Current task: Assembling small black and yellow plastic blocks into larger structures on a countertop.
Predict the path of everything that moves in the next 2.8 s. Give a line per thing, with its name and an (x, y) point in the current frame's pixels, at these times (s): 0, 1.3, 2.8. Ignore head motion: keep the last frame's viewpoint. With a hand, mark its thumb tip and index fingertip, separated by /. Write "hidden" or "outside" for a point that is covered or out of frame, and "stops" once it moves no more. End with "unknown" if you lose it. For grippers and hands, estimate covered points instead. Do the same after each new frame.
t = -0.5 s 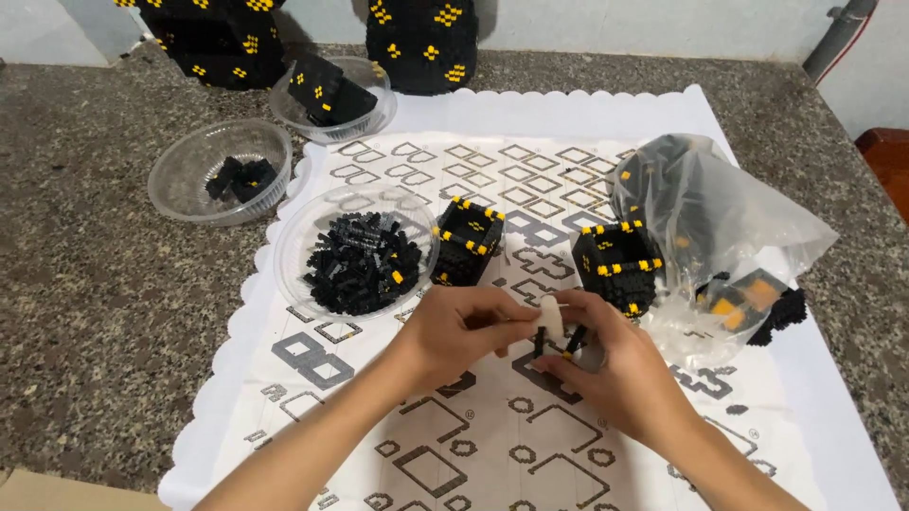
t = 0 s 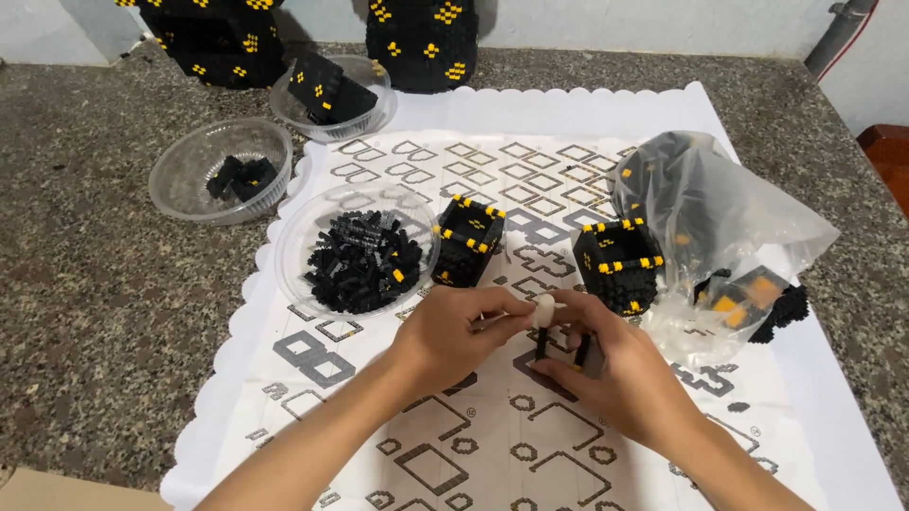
left hand: (526, 320)/(533, 315) (512, 324)/(519, 311) (511, 310)/(517, 281)

